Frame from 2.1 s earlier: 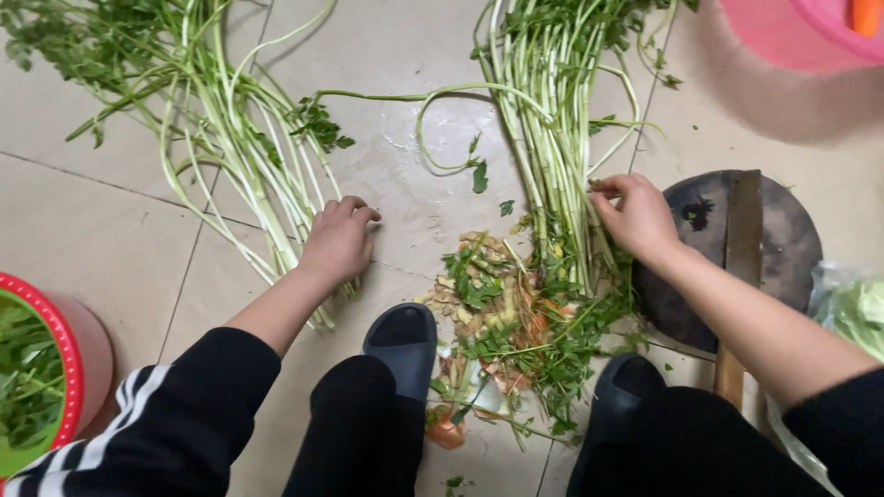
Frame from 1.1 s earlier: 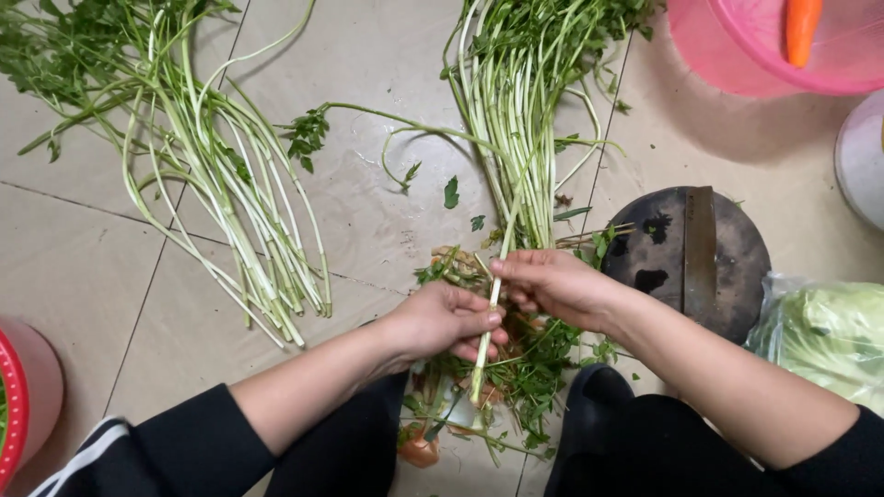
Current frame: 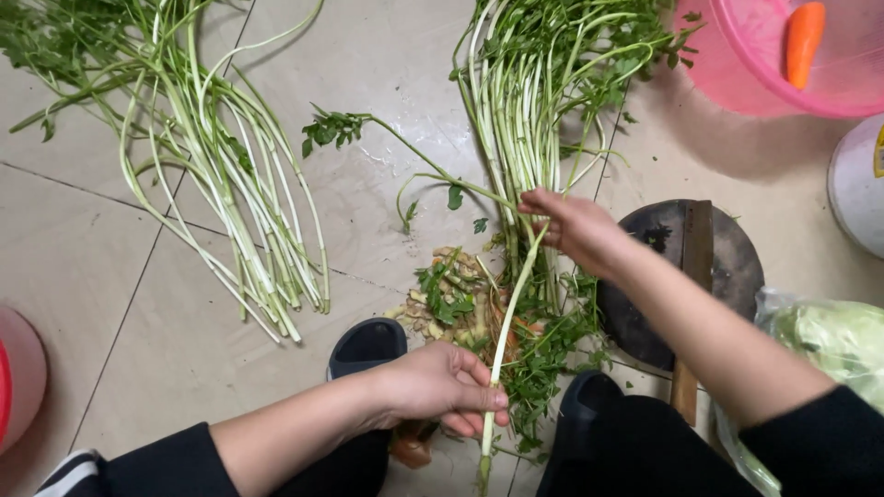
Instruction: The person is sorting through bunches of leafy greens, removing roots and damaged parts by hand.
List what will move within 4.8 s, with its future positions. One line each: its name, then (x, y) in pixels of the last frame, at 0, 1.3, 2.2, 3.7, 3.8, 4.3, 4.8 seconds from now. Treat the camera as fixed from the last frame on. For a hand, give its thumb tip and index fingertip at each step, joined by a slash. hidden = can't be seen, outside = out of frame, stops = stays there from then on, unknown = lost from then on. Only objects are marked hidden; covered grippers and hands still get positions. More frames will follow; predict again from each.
thick branched celery stalk: (532, 255) (510, 272) (464, 292) (452, 225) (458, 231) (491, 247) (495, 241)
left hand: (500, 402)/(497, 407) (508, 295)/(508, 286) (486, 356)/(486, 339) (454, 242)/(458, 246) (462, 246)/(462, 244) (497, 272)/(494, 268) (497, 258)/(503, 256)
right hand: (540, 192)/(524, 196) (539, 257)/(526, 215) (633, 193)/(638, 172) (490, 473)/(476, 463) (495, 388)/(487, 383) (486, 306)/(502, 300) (520, 270)/(510, 292)

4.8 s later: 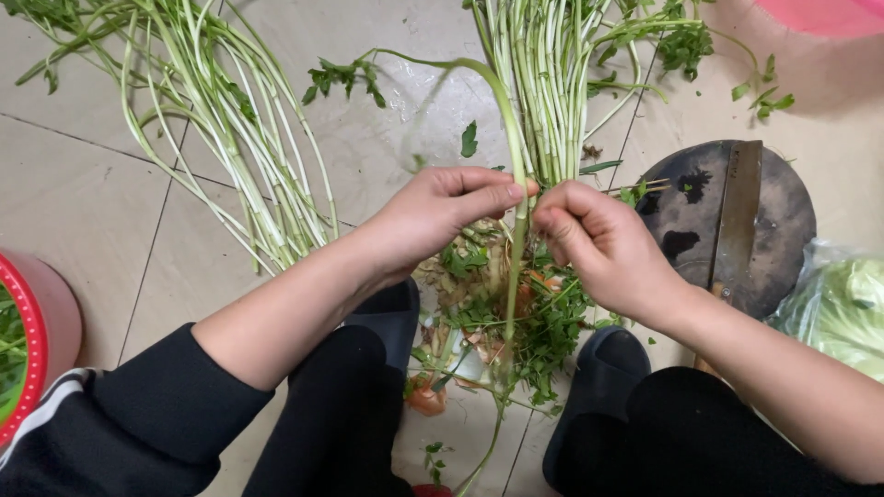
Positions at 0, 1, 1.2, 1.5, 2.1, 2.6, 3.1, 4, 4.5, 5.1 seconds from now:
thick branched celery stalk: (519, 177) (509, 183) (478, 183) (441, 172) (438, 156) (426, 126) (465, 165) stops
left hand: (521, 192)/(527, 193) (505, 188)/(535, 197) (477, 170)/(505, 184) (438, 151)/(470, 159) (438, 136)/(462, 141) (416, 101)/(435, 91) (508, 217)/(502, 211) (499, 204)/(501, 173) (501, 212)/(507, 177) (486, 195)/(497, 161)
right hand: (546, 209)/(535, 233) (529, 223)/(519, 247) (529, 305)/(523, 323) (542, 435)/(536, 416) (556, 375)/(519, 368) (516, 301)/(498, 264) (501, 293)/(498, 269) (532, 246)/(503, 245) (515, 258)/(503, 284) (528, 264)/(506, 279)

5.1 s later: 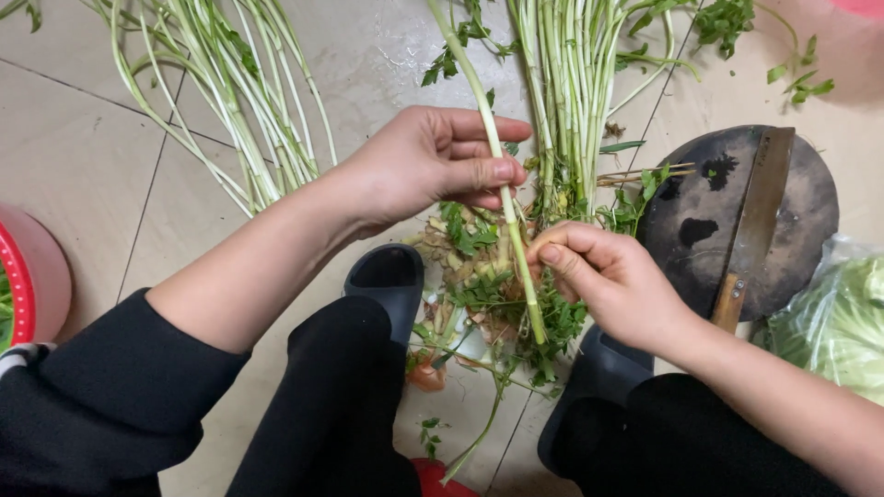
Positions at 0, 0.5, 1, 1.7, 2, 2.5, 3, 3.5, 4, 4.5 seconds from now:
thick branched celery stalk: (495, 142) (475, 127) (485, 130) (466, 123) (462, 126) (466, 130) (480, 130) (475, 130) outside outside
left hand: (512, 170)/(525, 134) (490, 144)/(502, 115) (500, 146)/(517, 117) (465, 127)/(483, 73) (465, 135)/(484, 83) (474, 146)/(491, 101) (486, 151)/(511, 99) (473, 150)/(487, 76) outside outside
right hand: (549, 247)/(525, 262) (538, 281)/(507, 271) (528, 280)/(527, 299) (526, 363)/(525, 329) (536, 324)/(509, 309) (515, 324)/(506, 303) (535, 277)/(529, 299) (533, 293)/(509, 296) (544, 393)/(520, 379) (546, 376)/(539, 365)

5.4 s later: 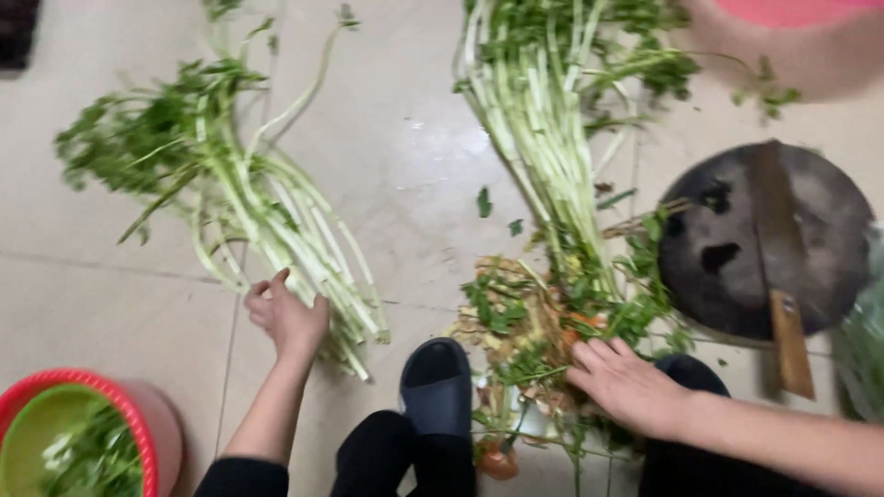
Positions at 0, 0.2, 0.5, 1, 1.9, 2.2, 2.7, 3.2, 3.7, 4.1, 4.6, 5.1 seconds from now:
thin celery stalk: hidden hidden hidden (598, 200) (548, 230) (549, 229) (560, 239) (568, 249) (573, 248) (568, 262) (563, 282) (566, 291)
left hand: (318, 300)/(288, 274) (380, 286)/(355, 247) (460, 278)/(466, 249) (540, 300)/(547, 285) (540, 294)/(540, 292) (541, 298)/(540, 293) (551, 315)/(553, 298) (553, 332)/(548, 297) (553, 341)/(542, 316) (536, 324)/(542, 311) (553, 316)/(558, 311) (557, 326)/(566, 328)
right hand: (582, 400)/(572, 382) (584, 328)/(580, 318) (611, 228)/(613, 227) (600, 233)/(605, 250) (563, 346)/(569, 367) (562, 353)/(573, 366) (570, 359)/(562, 349) (574, 285)/(560, 296) (571, 290)/(558, 298) (561, 318)/(553, 334) (563, 325)/(543, 330) (566, 298)/(556, 307)

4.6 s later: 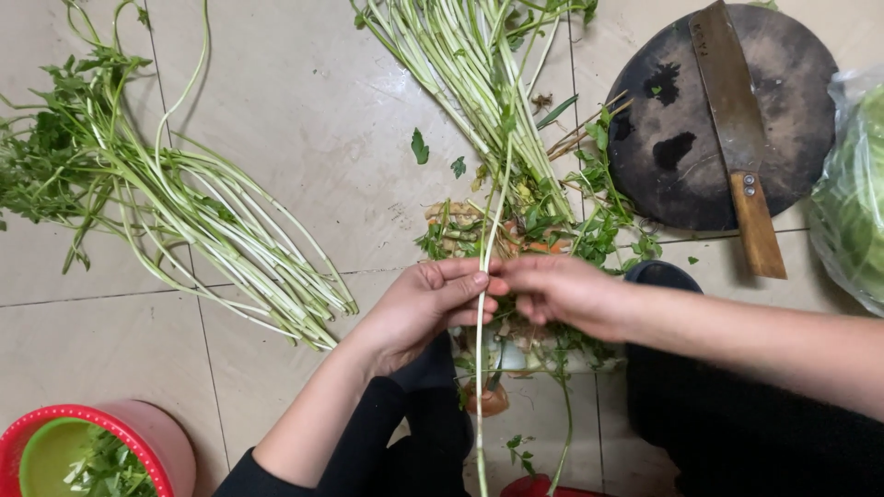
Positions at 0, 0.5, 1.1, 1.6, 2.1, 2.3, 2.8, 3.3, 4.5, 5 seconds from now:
thin celery stalk: (493, 235) (495, 245) (470, 243) (405, 234) (28, 120) outside (70, 205) (183, 253) hidden hidden
small bunch of celery stalks: hidden hidden hidden hidden hidden hidden hidden hidden (451, 98) (426, 104)
left hand: (484, 275)/(496, 265) (490, 285)/(506, 281) (474, 269)/(477, 276) (392, 270)/(411, 258) (36, 327)/(61, 294) outside (91, 225)/(90, 212) (222, 270)/(193, 265) (358, 227)/(359, 198) (420, 199)/(419, 186)
right hand: (505, 278)/(490, 285) (500, 251)/(494, 261) (515, 279)/(514, 297) (587, 376)/(600, 361) (522, 254)/(516, 233) (523, 275)/(516, 255) (526, 272)/(521, 250) (532, 222)/(529, 212) (471, 154)/(483, 148) (440, 159)/(454, 158)

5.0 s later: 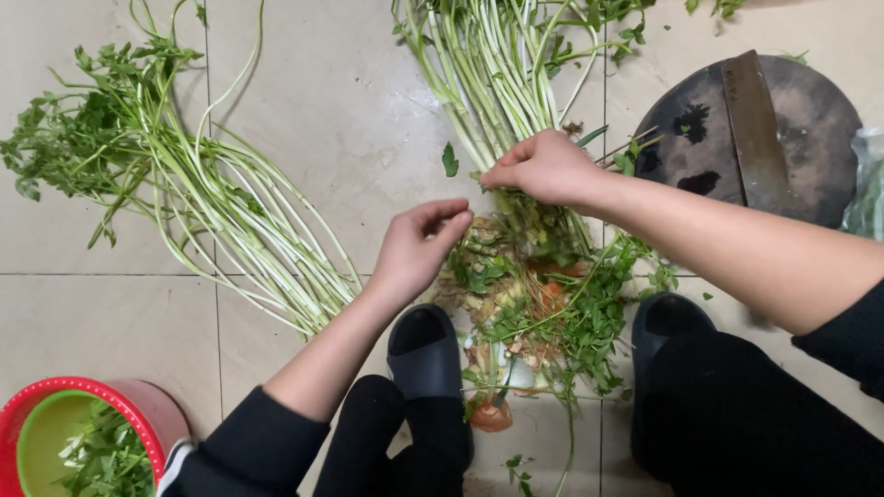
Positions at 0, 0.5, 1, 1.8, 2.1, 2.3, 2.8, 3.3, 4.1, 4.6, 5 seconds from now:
celery stalk with roots: hidden (410, 115) (400, 125) (407, 127) (408, 127) (393, 128) (340, 127) (421, 179) (431, 187) (426, 195) (440, 193)
small bunch of celery stalks: (477, 131) (469, 130) (457, 133) (460, 137) (460, 133) (464, 129) (498, 135) hidden hidden hidden hidden
left hand: (464, 220)/(462, 208) (449, 185)/(443, 186) (429, 190)/(426, 189) (439, 187)/(433, 184) (444, 185)/(441, 190) (432, 181)/(429, 185) (371, 169)/(378, 174) (461, 260)/(458, 258) (500, 307)/(463, 258) (489, 292)/(459, 269) (491, 297)/(463, 284)
right hand: (485, 183)/(497, 184) (495, 158)/(495, 166) (471, 252)/(491, 192) (469, 145)/(481, 179) (450, 152)/(475, 179) (453, 168)/(487, 166) (491, 181)/(523, 173) (485, 231)/(483, 231) (480, 272)/(494, 277) (500, 257)/(500, 271) (476, 268)/(473, 257)

